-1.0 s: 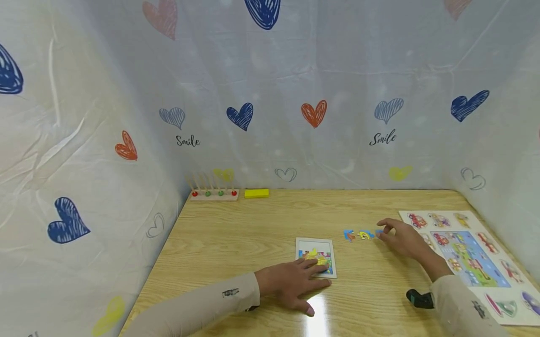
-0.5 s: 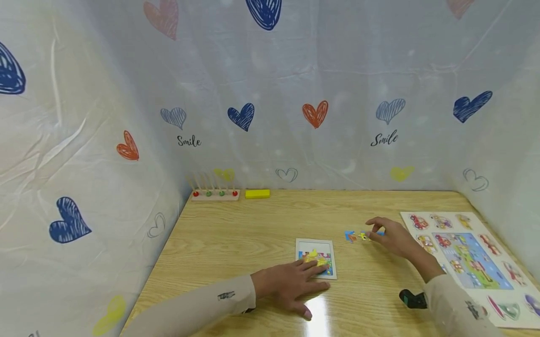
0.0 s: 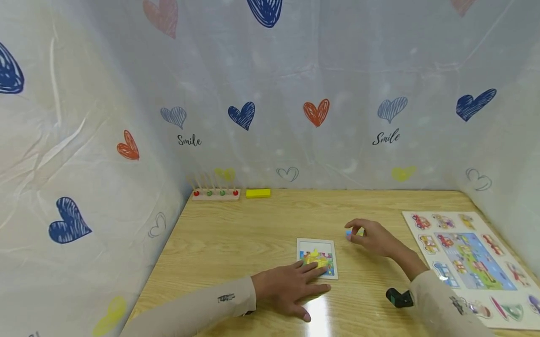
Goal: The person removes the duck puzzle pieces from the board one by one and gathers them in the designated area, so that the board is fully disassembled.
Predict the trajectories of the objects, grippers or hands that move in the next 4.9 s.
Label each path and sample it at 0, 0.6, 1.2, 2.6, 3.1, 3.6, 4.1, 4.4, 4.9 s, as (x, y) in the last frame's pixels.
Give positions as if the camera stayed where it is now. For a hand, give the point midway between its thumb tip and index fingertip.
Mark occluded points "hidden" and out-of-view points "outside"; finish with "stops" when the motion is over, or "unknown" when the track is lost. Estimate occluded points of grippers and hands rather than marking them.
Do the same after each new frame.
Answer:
right hand: (345, 233) (318, 245) (310, 253) (306, 256) (306, 256) (303, 256) stops

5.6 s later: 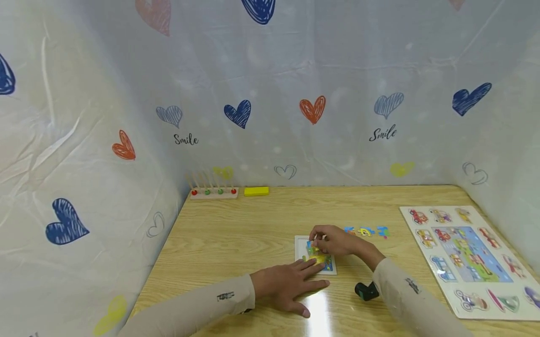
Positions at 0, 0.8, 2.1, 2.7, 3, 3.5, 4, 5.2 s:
blue and orange puzzle piece: (311, 245) (329, 243) (351, 246) stops
right hand: (310, 244) (327, 244) (350, 248) (350, 250) (350, 250) (351, 250) (352, 250) (341, 244)

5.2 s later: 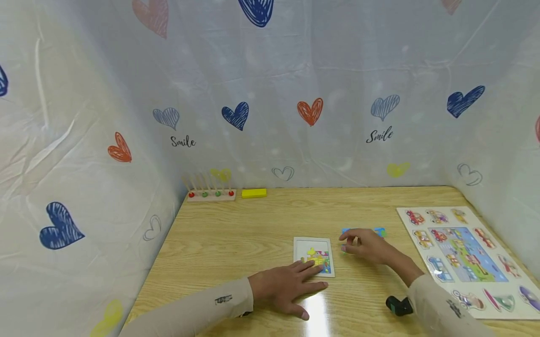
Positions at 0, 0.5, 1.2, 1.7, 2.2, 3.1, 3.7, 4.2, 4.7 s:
right hand: (340, 245) (320, 249) (312, 253) stops

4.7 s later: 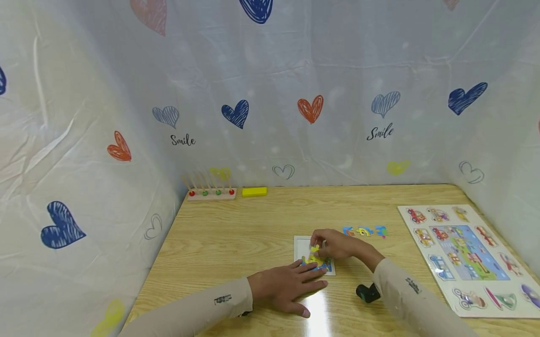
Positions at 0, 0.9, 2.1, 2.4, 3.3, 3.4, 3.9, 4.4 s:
yellow cross-shaped puzzle piece: (315, 251) (319, 243) (329, 243) (335, 245) (352, 244) (353, 244) (363, 246) (368, 247)
right hand: (311, 252) (314, 246) (328, 240) (334, 242) (352, 244) (354, 245) (364, 245) (367, 246)

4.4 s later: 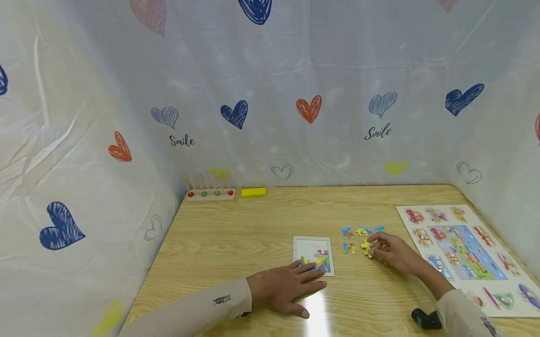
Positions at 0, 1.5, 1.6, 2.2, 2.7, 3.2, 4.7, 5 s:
right hand: (366, 247) (366, 249) (366, 249) (354, 244) (332, 251) (321, 256) stops

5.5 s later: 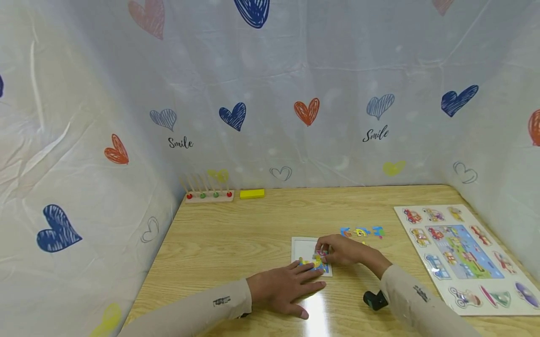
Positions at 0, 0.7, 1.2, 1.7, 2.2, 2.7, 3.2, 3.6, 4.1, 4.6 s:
pink and yellow puzzle piece: (321, 253) (321, 253) (321, 251) (324, 251) (327, 251) (332, 251) (341, 252) (345, 250) (363, 245) (377, 246)
right hand: (317, 258) (317, 256) (319, 256) (321, 253) (324, 252) (330, 247) (338, 249) (344, 249) (358, 243) (375, 243)

